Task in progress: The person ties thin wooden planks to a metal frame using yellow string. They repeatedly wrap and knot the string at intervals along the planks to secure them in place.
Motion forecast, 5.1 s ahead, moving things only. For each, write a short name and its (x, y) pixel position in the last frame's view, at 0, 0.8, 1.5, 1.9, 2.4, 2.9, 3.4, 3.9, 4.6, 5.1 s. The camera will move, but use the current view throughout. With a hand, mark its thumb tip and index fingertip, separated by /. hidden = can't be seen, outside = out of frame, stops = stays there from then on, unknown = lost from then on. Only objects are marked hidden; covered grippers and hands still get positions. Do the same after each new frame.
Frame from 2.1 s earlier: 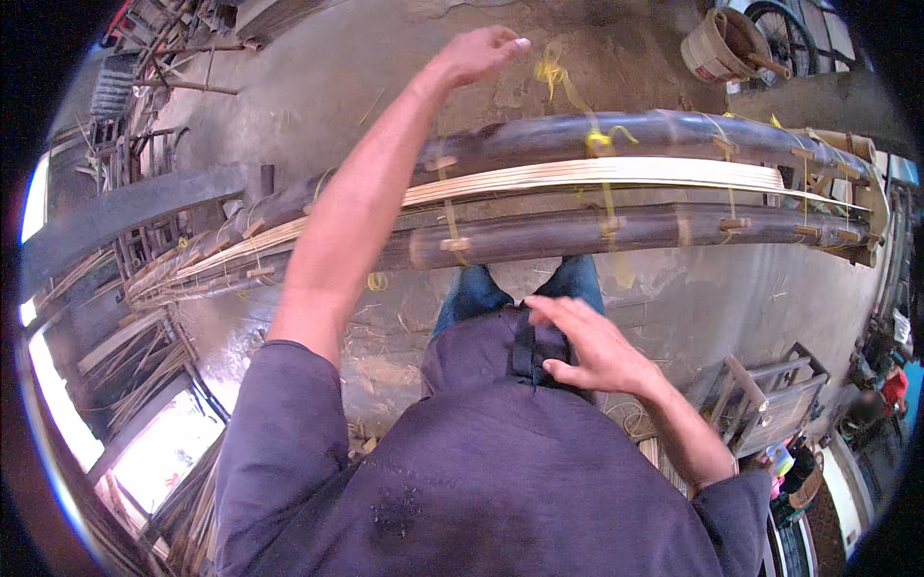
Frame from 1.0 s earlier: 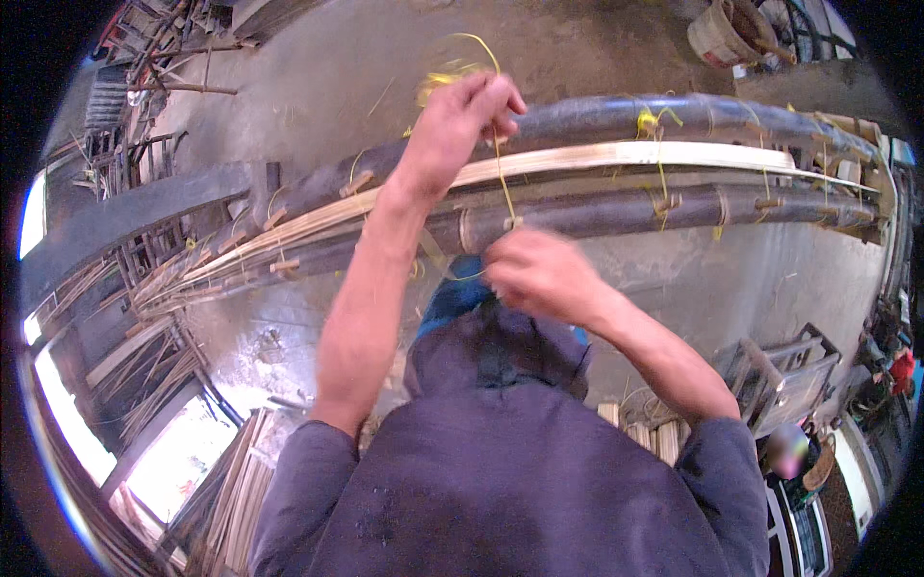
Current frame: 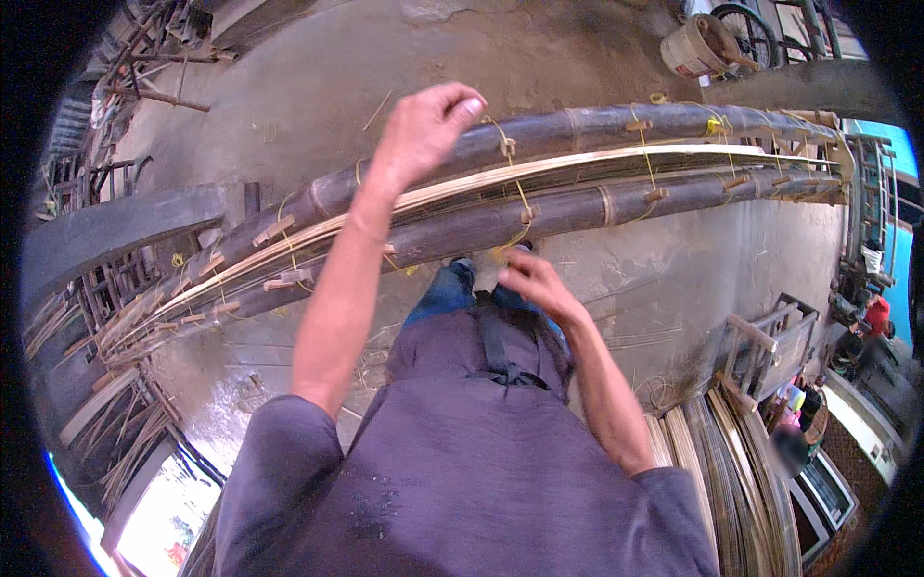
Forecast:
yellow string: (518, 185) (415, 170) (508, 181) stops
yellow string: hidden (366, 238) (366, 238) (366, 238) (334, 224) (345, 180) (385, 211) (384, 217) (316, 247) (328, 249)
left hand: (477, 108)/(474, 106) (510, 177)/(503, 171) (484, 69)/(485, 90) (369, 36)/(373, 41) (379, 221)/(377, 208) (384, 218)/(380, 203) (351, 69)/(362, 91) (343, 165)/(366, 140) (289, 243)/(299, 219) (300, 246)/(304, 225)
right hand: (515, 288)/(511, 276) (425, 115)/(416, 106) (481, 291)/(487, 288) (575, 198)/(568, 220) (350, 253)/(354, 238) (341, 190)/(356, 198) (392, 323)/(397, 317) (347, 332)/(346, 312) (299, 276)/(309, 262) (345, 274)/(340, 259)

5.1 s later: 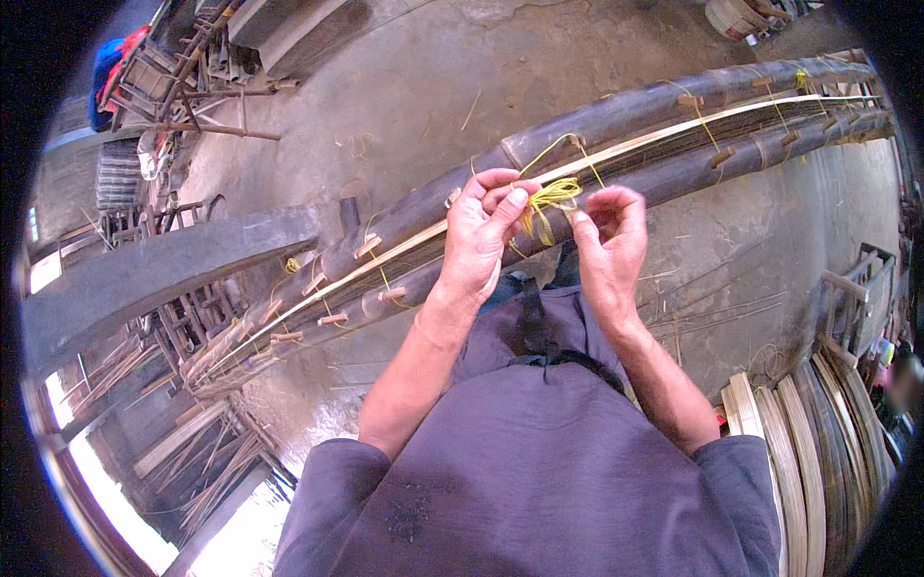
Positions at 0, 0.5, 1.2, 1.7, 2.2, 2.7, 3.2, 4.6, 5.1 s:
yellow string: (549, 196) (567, 193) (602, 257) (572, 264) (567, 300) (605, 302) (602, 270) (613, 289) (599, 240)
left hand: (518, 194)/(513, 174) (538, 144)/(527, 157) (556, 131)/(537, 137) (564, 283)/(543, 268) (536, 246)/(557, 259) (602, 330)/(589, 317) (579, 303)/(573, 297) (429, 136)/(461, 154) (573, 256)/(540, 209)
right hand: (573, 221)/(570, 203) (549, 215)/(545, 231) (642, 316)/(647, 314) (587, 288)/(594, 269) (578, 322)/(587, 314) (615, 318)/(619, 313) (599, 315)/(595, 309) (697, 370)/(708, 366) (647, 245)/(655, 234)

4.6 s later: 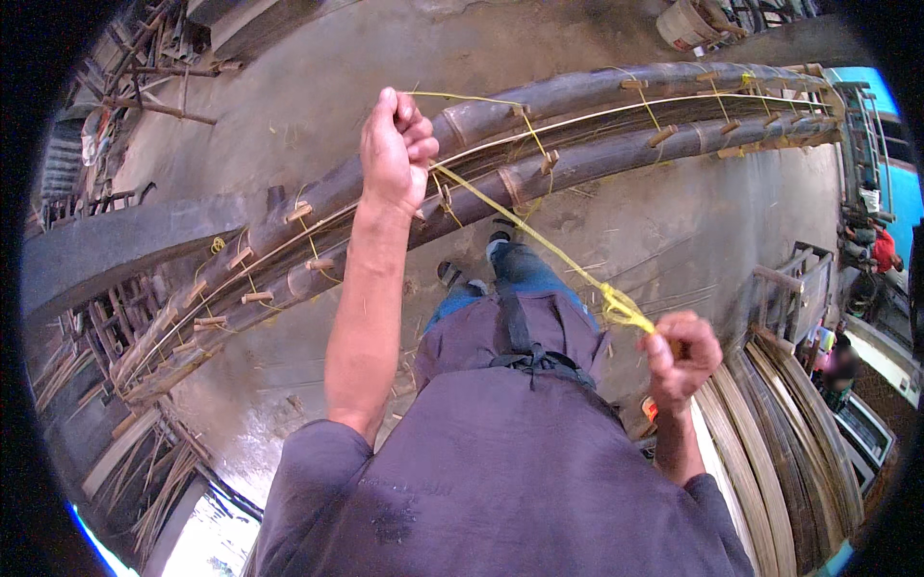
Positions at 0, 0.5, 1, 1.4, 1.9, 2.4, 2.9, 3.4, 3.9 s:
yellow string: (556, 252) (542, 205) (506, 24) (535, 135) (535, 135) (535, 135) (535, 135) hidden hidden
yellow string: (442, 199) (442, 199) (442, 199) (461, 191) (363, 97) (434, 176) (406, 180) stops
yellow string: (310, 242) (310, 242) (310, 242) (310, 242) (310, 242) (310, 242) (312, 240) (273, 221) (285, 245)
left hand: (382, 90)/(411, 110) (525, 197)/(490, 155) (432, 51)/(417, 48) (421, 192)/(424, 176) (445, 160)/(440, 169) (418, 95)/(425, 120) (299, 152)/(304, 146) (333, 222)/(332, 218) (291, 152)/(305, 171)
right hand: (648, 331)/(659, 325) (594, 203)/(604, 189) (578, 42)/(589, 18) (472, 260)/(474, 241) (367, 79)/(393, 80) (439, 287)/(450, 283) (354, 299)/(362, 283) (282, 154)/(305, 148) (315, 320)/(316, 313)

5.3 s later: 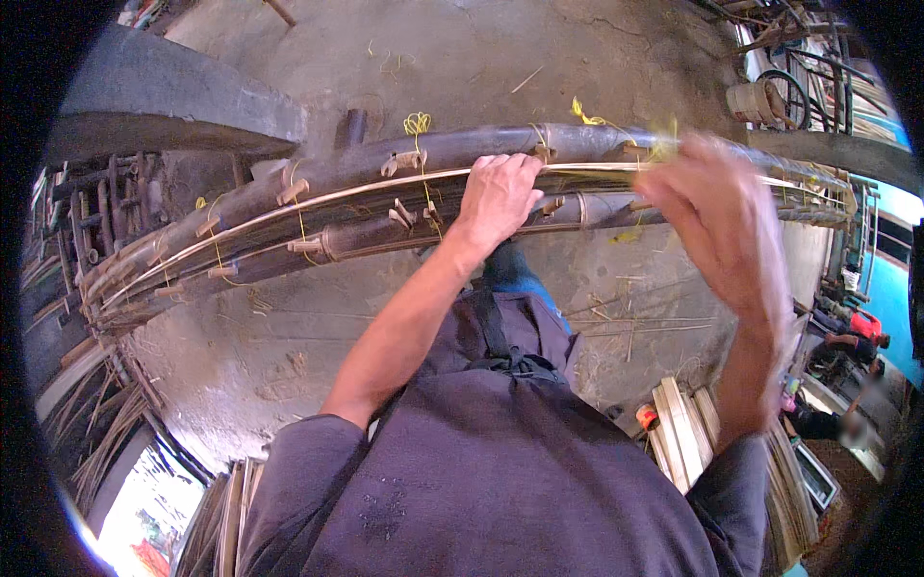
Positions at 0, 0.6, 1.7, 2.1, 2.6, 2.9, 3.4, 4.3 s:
yellow string: (642, 159) (531, 243) (553, 203) (565, 182) (565, 182) hidden hidden hidden
yellow string: (423, 173) (423, 173) (371, 111) (437, 175) (427, 177) (427, 177) (427, 177) hidden
yellow string: (302, 224) (302, 224) hidden hidden (318, 211) (271, 386) (269, 328) hidden
yellow string: hidden hidden hidden hidden hidden (226, 237) (226, 237) (172, 283)
left hand: (546, 185)/(541, 169) (554, 173)/(533, 183) (347, 135)/(379, 165) (472, 52)/(453, 86) (327, 92)/(334, 84) (314, 199)/(314, 184) (315, 198)/(317, 198) (234, 236)/(234, 219)
right hand: (612, 202)/(607, 198) (515, 264)/(523, 264) (411, 91)/(418, 93) (402, 279)/(415, 279) (336, 284)/(339, 263) (218, 231)/(223, 213) (301, 298)/(316, 299) (162, 267)/(161, 259)

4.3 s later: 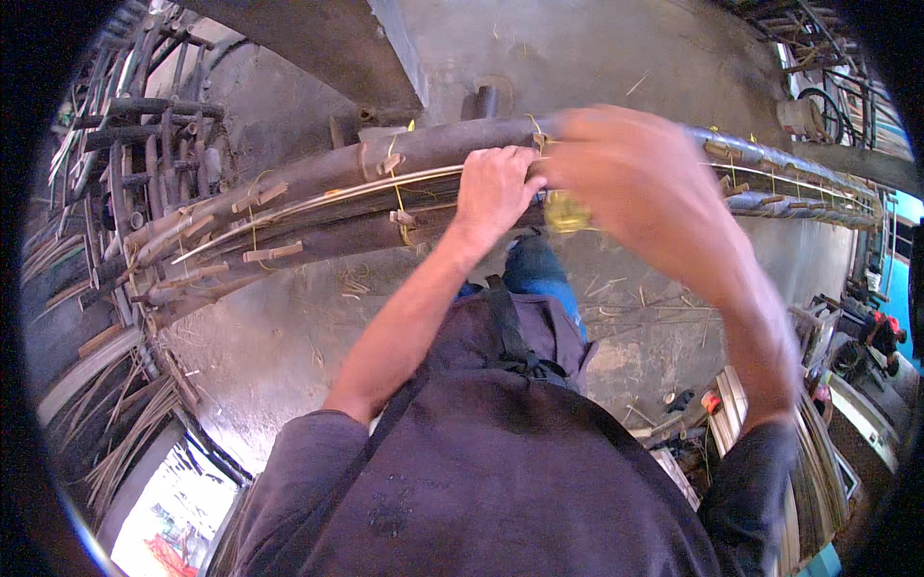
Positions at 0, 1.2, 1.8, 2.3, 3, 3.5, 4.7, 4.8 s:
yellow string: (566, 211) (539, 169) (539, 169) (539, 169) hidden hidden hidden hidden
yellow string: (397, 195) (431, 204) (409, 137) (412, 197) (404, 192) (397, 187) hidden hidden
yellow string: hidden hidden (241, 217) (241, 217) (197, 234) (253, 241) (224, 238) (224, 238)
yellow string: hidden hidden (188, 243) (188, 243) (188, 243) (188, 243) (218, 199) (224, 206)
left hand: (537, 181)/(533, 161) (437, 63)/(429, 61) (431, 172)/(427, 170) (409, 84)/(410, 103) (279, 212)/(276, 210) (272, 216)/(272, 219) (215, 227)/(217, 225) (210, 228)/(213, 227)
right hand: (565, 182)/(561, 171) (425, 261)/(431, 242) (413, 93)/(423, 103) (402, 299)/(405, 291) (189, 221)/(192, 210) (251, 296)/(264, 295) (208, 194)/(227, 195) (206, 157)/(217, 171)

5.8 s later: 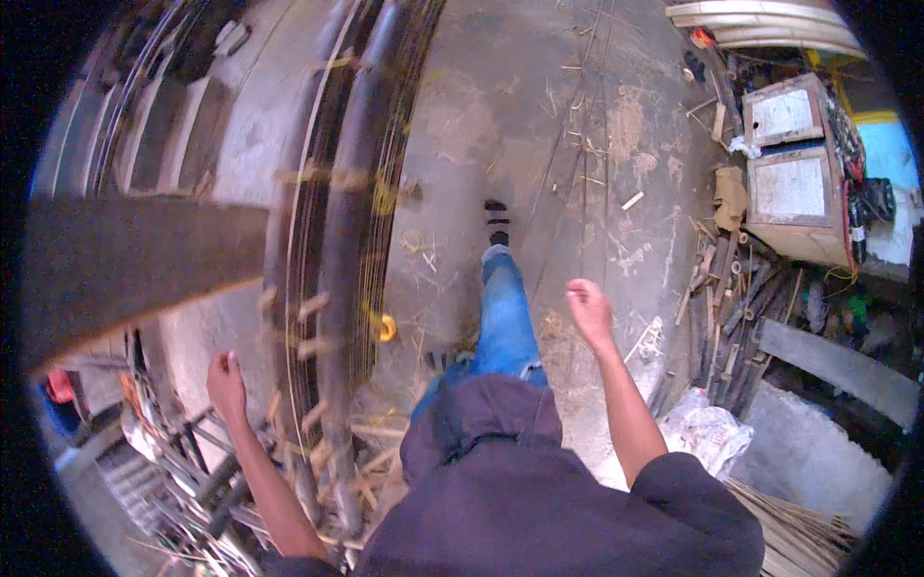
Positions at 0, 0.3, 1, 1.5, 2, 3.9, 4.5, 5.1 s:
long thin bamboo strip: (606, 159) (606, 159) (576, 148) outside outside hidden hidden hidden
left hand: (232, 354)/(228, 356) (376, 186)/(357, 173) (391, 99)/(378, 82) (587, 235)/(569, 216) (464, 203)/(468, 207) unknown
right hand: (570, 293)/(571, 284) (565, 270)/(566, 274) (574, 200)/(573, 203) outside unknown

